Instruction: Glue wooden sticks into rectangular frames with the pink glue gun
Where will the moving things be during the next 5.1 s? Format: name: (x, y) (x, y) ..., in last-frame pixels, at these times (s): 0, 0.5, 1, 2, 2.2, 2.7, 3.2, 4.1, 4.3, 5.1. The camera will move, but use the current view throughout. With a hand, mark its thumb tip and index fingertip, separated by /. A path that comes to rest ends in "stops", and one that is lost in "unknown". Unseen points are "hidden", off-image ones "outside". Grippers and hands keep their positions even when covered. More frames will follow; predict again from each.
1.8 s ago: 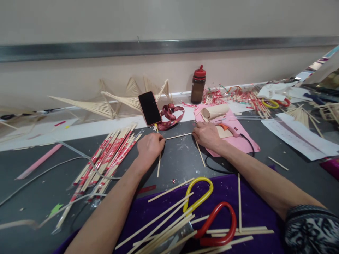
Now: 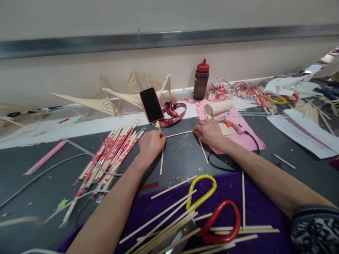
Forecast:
wooden stick: (174, 187) (174, 187) (174, 187) (174, 187) (174, 187) (174, 187) (180, 183) (186, 160) (186, 159) (167, 145)
wooden stick: (203, 151) (204, 152) (203, 149) (202, 146) (202, 146) (202, 146) (202, 145) (202, 144) (202, 144) (202, 149)
left hand: (164, 136)/(163, 138) (164, 136)/(163, 138) (161, 135)/(157, 139) (167, 145)/(160, 151) (169, 148)/(164, 150) (171, 159)/(170, 160) (170, 187)/(170, 193) (181, 161)/(180, 162) (183, 161)/(184, 159) (165, 150)/(159, 153)
right hand: (195, 130)/(197, 132) (195, 131)/(197, 133) (196, 128)/(196, 129) (204, 148)/(201, 145) (211, 151)/(206, 149) (217, 160)/(216, 160) (209, 160)/(204, 155) (216, 158)/(213, 158) (216, 162)/(220, 161) (198, 134)/(194, 132)

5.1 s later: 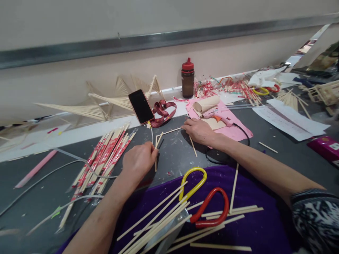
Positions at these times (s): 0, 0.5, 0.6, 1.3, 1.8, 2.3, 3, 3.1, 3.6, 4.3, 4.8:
wooden stick: (158, 144) (157, 145) (158, 144) (158, 144) (158, 143) (158, 141) (152, 135) (152, 135) (174, 151) (177, 150) (177, 152)
left hand: (157, 149)/(151, 153) (157, 150)/(152, 154) (157, 149)/(153, 154) (157, 149)/(153, 153) (158, 148)/(153, 154) (156, 147)/(152, 152) (152, 143)/(148, 148) (151, 143)/(148, 148) (172, 155)/(168, 159) (178, 152)/(176, 156) (178, 155)/(176, 157)
right hand: (188, 130)/(184, 130) (182, 130)/(182, 131) (182, 130)/(182, 131) (183, 130)/(182, 132) (185, 125)/(182, 127) (190, 128)/(188, 129) (189, 128)/(189, 129) (187, 129)/(187, 130) (183, 142)/(179, 141) (218, 116)/(220, 114) (221, 119)/(223, 110)

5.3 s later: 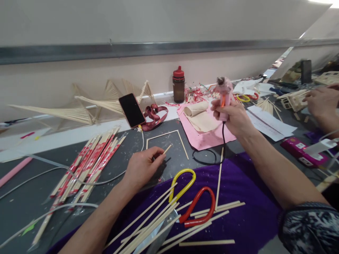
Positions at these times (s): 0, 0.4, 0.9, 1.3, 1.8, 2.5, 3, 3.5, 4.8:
pink glue gun: (225, 94) (199, 126) (197, 137) (196, 137) (195, 138) (193, 141) stops
right hand: (217, 108)/(212, 104) (207, 142)/(206, 138) (200, 152)/(196, 149) (198, 144)/(201, 152) (196, 146)/(204, 154) stops

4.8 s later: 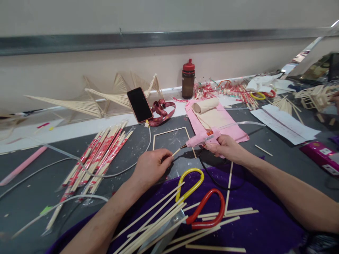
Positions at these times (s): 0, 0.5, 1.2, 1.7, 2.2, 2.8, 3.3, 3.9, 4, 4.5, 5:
pink glue gun: (204, 138) (204, 140) (216, 122) (214, 116) (218, 117) (218, 121) stops
wooden stick: (173, 155) (172, 156) (172, 155) (173, 155) (173, 155) (173, 154) (175, 156) (186, 159) stops
wooden stick: (192, 148) (192, 148) (192, 148) (192, 148) (192, 148) (192, 148) (192, 148) (195, 141) (196, 141) (198, 140) (199, 140)
left hand: (172, 157)/(173, 159) (172, 158)/(173, 159) (173, 157)/(172, 159) (174, 157)/(173, 160) (173, 157)/(173, 158) (173, 157)/(173, 158) (176, 157)/(175, 158) (185, 161)/(183, 161) stops
right hand: (205, 147)/(212, 153) (205, 148)/(212, 153) (218, 130)/(221, 129) (217, 117)/(219, 120) (218, 114)/(216, 121) (212, 128)/(211, 128) (205, 154)/(204, 153) (198, 153)/(194, 152) stops

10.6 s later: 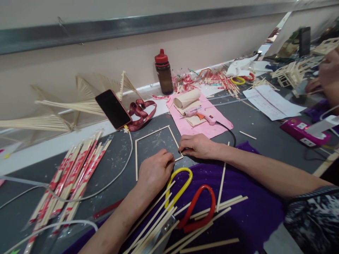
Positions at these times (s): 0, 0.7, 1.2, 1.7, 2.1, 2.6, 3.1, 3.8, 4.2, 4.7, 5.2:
wooden stick: (176, 159) (173, 161) (173, 160) (176, 159) (177, 160) (176, 160) (176, 161) (166, 164) (160, 166) (160, 166) (163, 165)
wooden stick: (176, 141) (176, 141) (176, 142) (176, 141) (176, 142) (175, 141) (169, 145) stops
wooden stick: (153, 133) (153, 133) (153, 133) (153, 133) (153, 133) (153, 133) (153, 133) (153, 133) (153, 133) (157, 131) (165, 128)
left hand: (171, 162)/(173, 165) (171, 163)/(170, 163) (170, 162)/(169, 164) (174, 161)/(173, 164) (174, 161)/(172, 165) (174, 161)/(173, 166) (174, 162)/(173, 166) (162, 159)/(164, 159) (150, 143)/(153, 143) (153, 127)/(155, 127) (163, 126)/(165, 126)
right hand: (184, 152)/(180, 153) (186, 152)/(183, 153) (186, 155)/(185, 155) (185, 154)/(184, 155) (184, 154)/(184, 156) (183, 153)/(184, 155) (184, 153)/(185, 155) (187, 141)/(187, 143) (202, 116)/(201, 119) (172, 135)/(175, 135) (168, 142)/(172, 142)

